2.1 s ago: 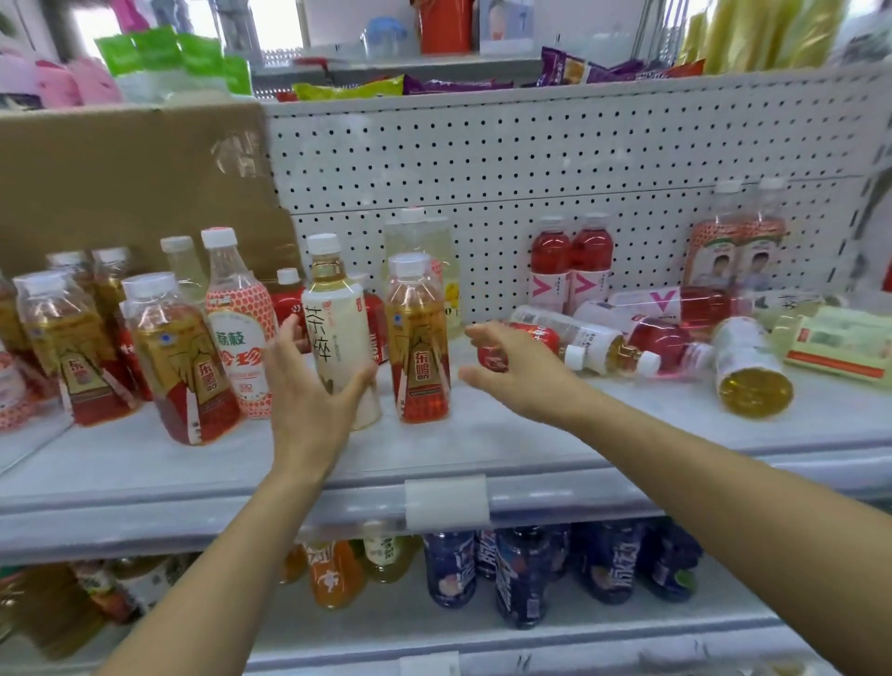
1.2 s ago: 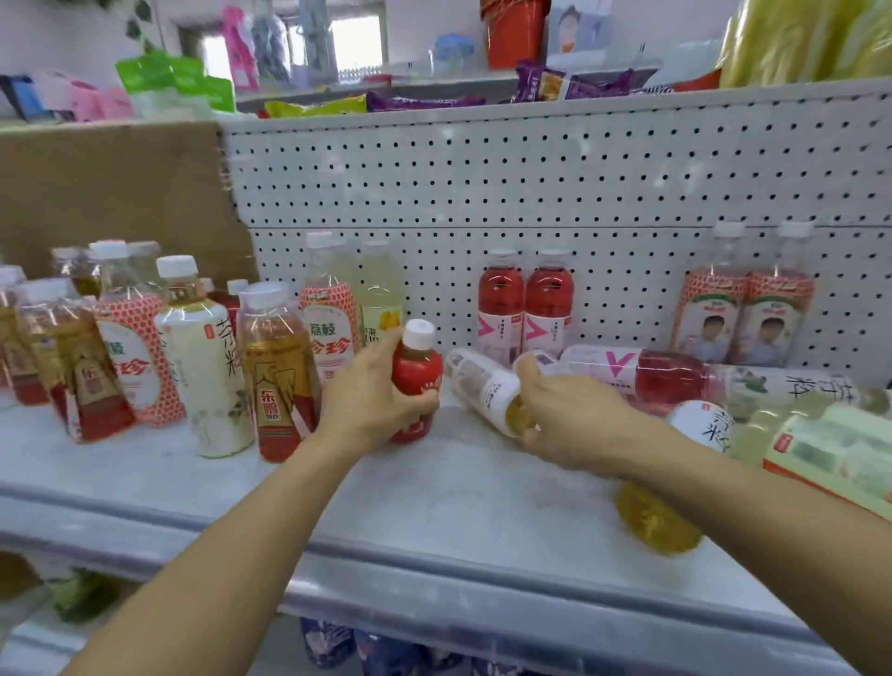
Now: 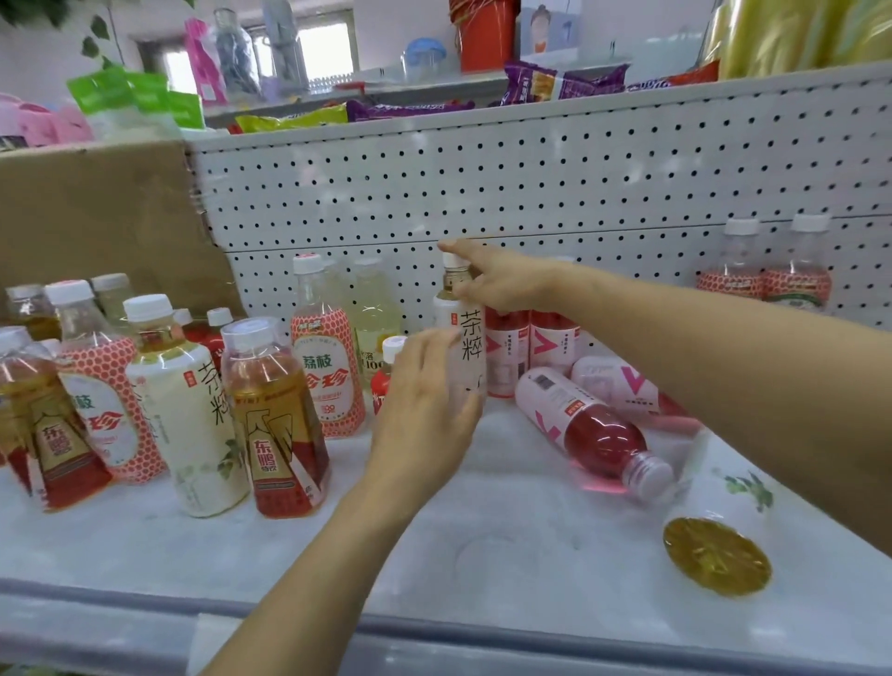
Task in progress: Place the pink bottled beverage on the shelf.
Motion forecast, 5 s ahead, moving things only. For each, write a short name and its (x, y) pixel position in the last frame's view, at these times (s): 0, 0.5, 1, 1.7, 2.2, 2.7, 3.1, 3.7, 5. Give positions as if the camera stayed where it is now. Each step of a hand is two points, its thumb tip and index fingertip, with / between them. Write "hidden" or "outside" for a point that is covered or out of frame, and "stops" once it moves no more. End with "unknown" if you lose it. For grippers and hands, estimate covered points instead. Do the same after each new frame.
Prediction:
pink drink bottle: (588, 429) (600, 443) (531, 368) (536, 349) stops
pink drink bottle: (630, 390) (658, 385) (653, 379) (618, 351) stops
white-label tea bottle: (722, 516) (722, 516) (722, 516) (722, 516) (682, 488) (703, 411) (584, 390) (621, 399) (621, 399)
pale yellow C100 bottle: (880, 482) (880, 482) (880, 482) (880, 482) outside outside (853, 420) (735, 394) (735, 394)
pale yellow C100 bottle: outside outside outside outside outside outside outside outside (875, 431)
white-label tea bottle: (822, 395) (822, 395) (822, 395) (822, 395) (822, 395) (822, 395) (822, 395) (822, 395) outside
left hand: (479, 384)/(458, 320) (588, 458)/(623, 398) (564, 372)/(537, 342) (601, 426)/(562, 359) (741, 501)/(678, 434) (730, 447)/(641, 352) (623, 418)/(541, 343) (854, 424)/(833, 311) outside/(870, 406)
right hand: (454, 287)/(440, 244) (688, 363)/(687, 341) (712, 379)/(716, 357) (631, 317)/(646, 258) outside outside (818, 341)/(831, 311) outside outside

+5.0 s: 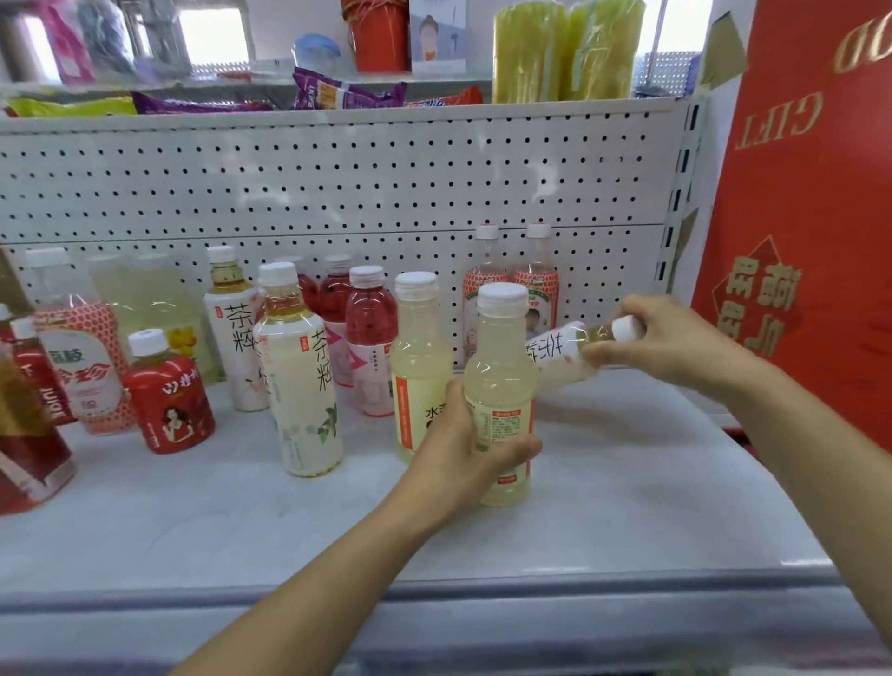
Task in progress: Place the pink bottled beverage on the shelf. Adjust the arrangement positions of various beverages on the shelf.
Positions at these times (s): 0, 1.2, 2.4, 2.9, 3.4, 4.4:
white-label tea bottle: (300, 379) (303, 386) outside hidden outside outside
white-label tea bottle: (569, 351) (587, 387) outside outside outside outside
left hand: (538, 440)/(499, 378) (360, 405)/(304, 372) outside unknown
right hand: (582, 354)/(607, 344) (545, 416)/(569, 364) outside outside outside outside

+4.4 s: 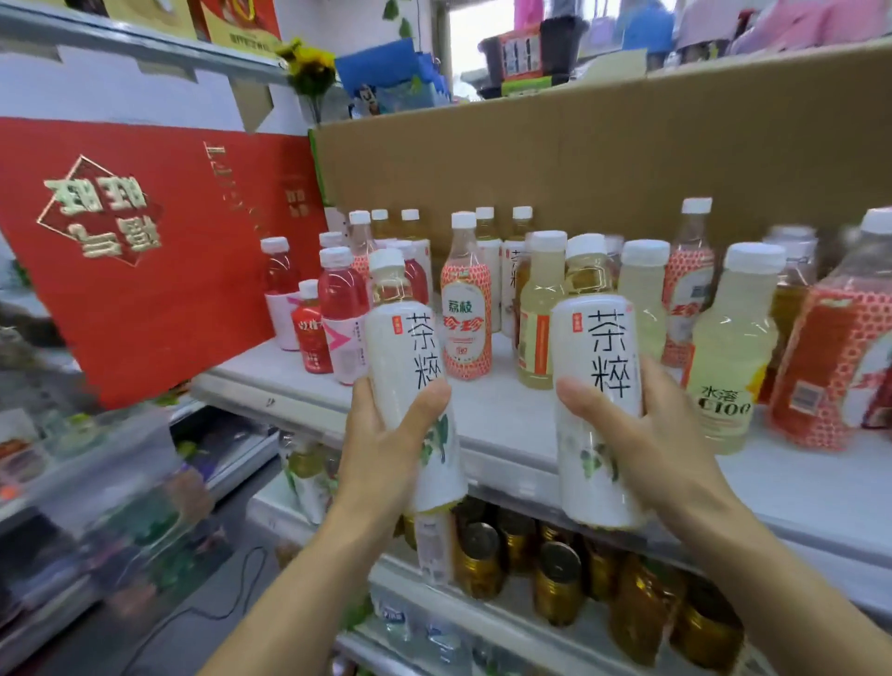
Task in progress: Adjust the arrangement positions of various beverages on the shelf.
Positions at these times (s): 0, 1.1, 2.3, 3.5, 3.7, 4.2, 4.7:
white-label tea bottle: (411, 386) (398, 319) (410, 312) (406, 280) stops
white-label tea bottle: (599, 390) (490, 333) (490, 333) (425, 310) (435, 307) (439, 289) (439, 289)
pink lychee soda bottle: (466, 301) (466, 301) (466, 301) (389, 283) stops
pink drink bottle: (411, 279) (411, 279) (411, 279) (411, 279) (411, 279) (405, 317) (421, 329)
left hand: (455, 379)/(412, 360) (376, 241)/(373, 205) (429, 263)/(435, 248) (354, 258)/(360, 228) (349, 266)/(352, 246) (342, 269)/(336, 255) (363, 345)/(327, 277)
right hand: (563, 382)/(587, 364) (426, 217)/(453, 169) (468, 241)/(469, 238) (411, 256)/(415, 244) (419, 236)/(417, 220) (375, 262)/(377, 252) (364, 335)/(402, 286)

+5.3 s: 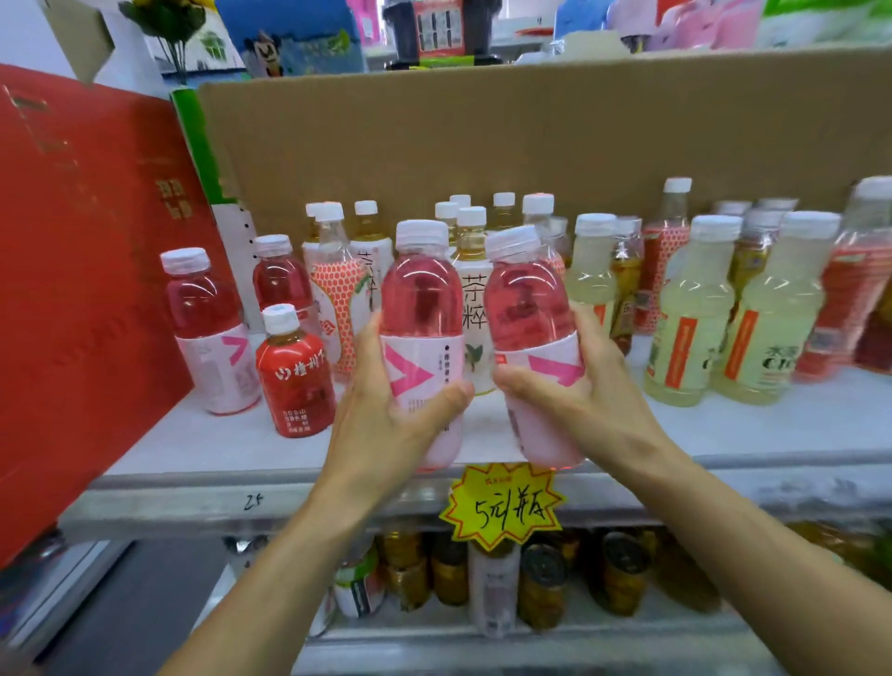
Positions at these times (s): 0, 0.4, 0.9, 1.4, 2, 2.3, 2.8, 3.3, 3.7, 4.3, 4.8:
pink drink bottle: (422, 346) (726, 424) outside outside outside outside outside outside outside stops
pink drink bottle: (535, 348) outside outside outside outside outside outside outside outside stops
left hand: (472, 388)/(398, 304) (823, 481)/(696, 372) outside outside outside outside outside outside outside outside outside
right hand: (495, 373)/(524, 311) (857, 463)/(876, 385) outside outside outside outside outside outside outside outside outside

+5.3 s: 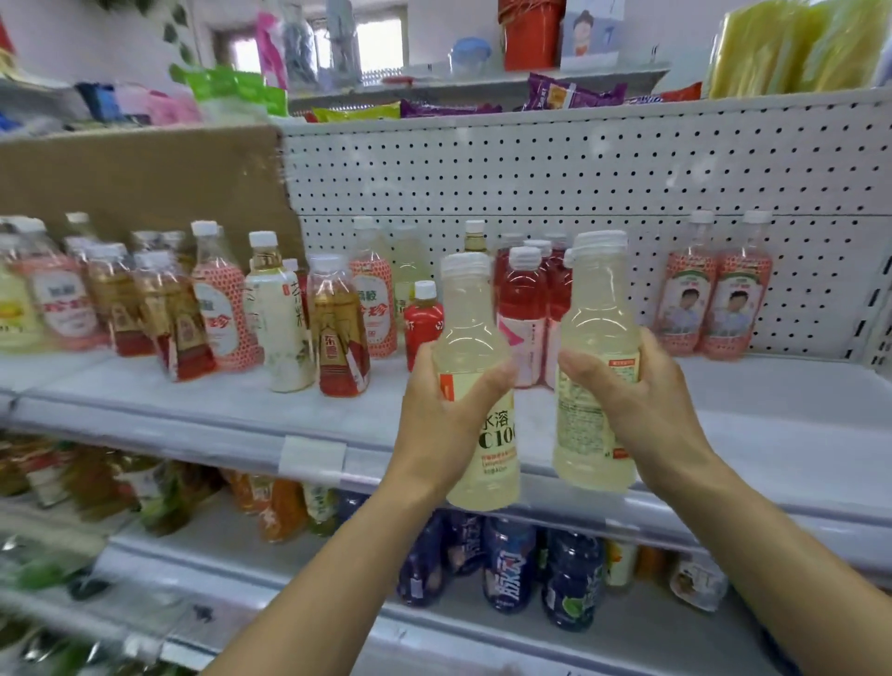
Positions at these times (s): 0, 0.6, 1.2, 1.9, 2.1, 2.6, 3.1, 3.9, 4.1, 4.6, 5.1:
white-label tea bottle: (279, 321) (279, 321) (279, 321) (279, 321) (279, 321) (279, 321) (267, 314) (234, 325) (244, 329) (156, 324) outside
pale yellow C100 bottle: (475, 387) (203, 347) (226, 329) (268, 311) (283, 306) stops
pale yellow C100 bottle: (598, 365) (362, 339) (393, 334) (386, 326) (389, 322) (379, 307) (353, 263) (353, 263) (353, 263) (353, 263) hidden
amber energy drink bottle: (337, 329) (337, 329) (337, 329) (337, 329) (337, 329) (337, 329) (311, 323) (305, 333) (309, 335) (231, 329) outside
left hand: (519, 365)/(482, 341) (214, 327)/(200, 306) (245, 318)/(212, 300) (257, 336)/(240, 285) (269, 355)/(265, 300) (266, 349)/(273, 287) (275, 260)/(276, 240) (263, 326)/(259, 296) (276, 348)/(261, 311) (189, 326)/(180, 307) outside
right hand: (565, 349)/(580, 327) (322, 328)/(379, 304) (357, 339)/(407, 309) (359, 343)/(400, 313) (372, 348)/(401, 327) (379, 331)/(375, 331) (304, 263)/(329, 264) (281, 339)/(328, 301) (285, 340)/(329, 301) (212, 326)/(241, 293) outside/(27, 310)

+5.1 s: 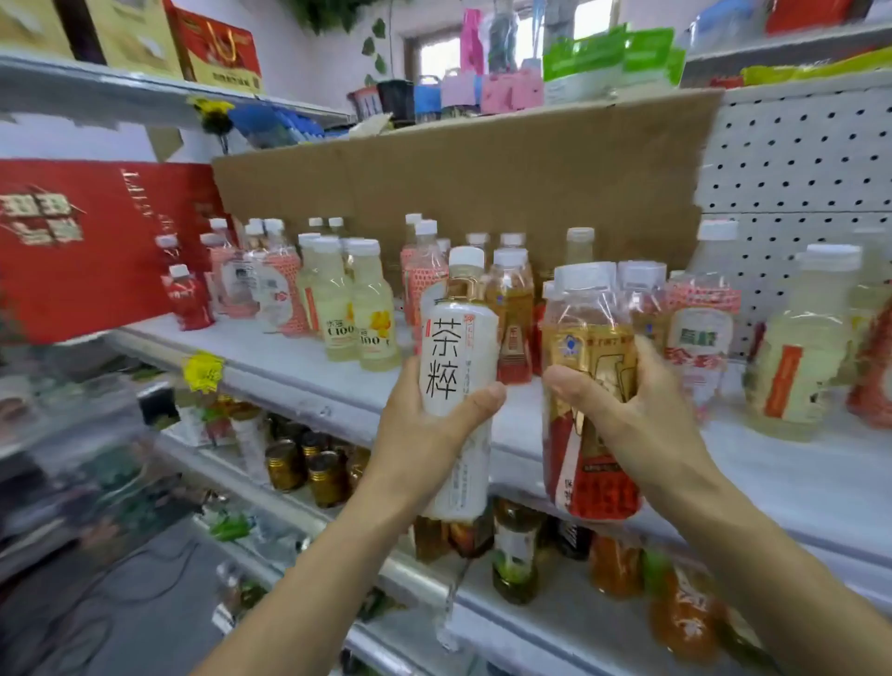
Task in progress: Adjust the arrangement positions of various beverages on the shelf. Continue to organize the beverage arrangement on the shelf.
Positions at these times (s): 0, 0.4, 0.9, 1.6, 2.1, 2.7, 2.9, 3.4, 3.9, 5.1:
white-label tea bottle: (457, 390) (278, 383) (248, 323) (233, 304) (192, 289) (217, 281) (240, 280) (237, 274) (237, 274) hidden
amber energy drink bottle: (591, 394) (375, 380) (325, 314) (313, 310) (204, 287) hidden hidden hidden hidden hidden
pink drink bottle: (170, 262) (170, 262) (170, 262) (170, 262) (170, 262) (170, 262) (170, 262) (175, 278) (181, 280) (171, 277)
pink drink bottle: hidden (214, 264) (214, 264) (214, 264) (214, 264) (214, 264) (214, 264) (214, 264) (209, 267) (193, 280)
left hand: (505, 387)/(470, 357) (314, 375)/(300, 364) (271, 320)/(265, 308) (239, 302)/(255, 291) (200, 291)/(199, 273) (199, 289)/(197, 259) (180, 274)/(174, 255) (165, 244)/(158, 228) (173, 244)/(174, 243) (153, 232)/(165, 232)
right hand: (552, 372)/(579, 346) (360, 361)/(392, 347) (322, 309)/(359, 295) (320, 309)/(376, 288) (191, 262)/(204, 234) (207, 248)/(220, 234) (232, 242)/(242, 229) (188, 194)/(194, 187) (197, 249)/(208, 244) (178, 241)/(195, 227)

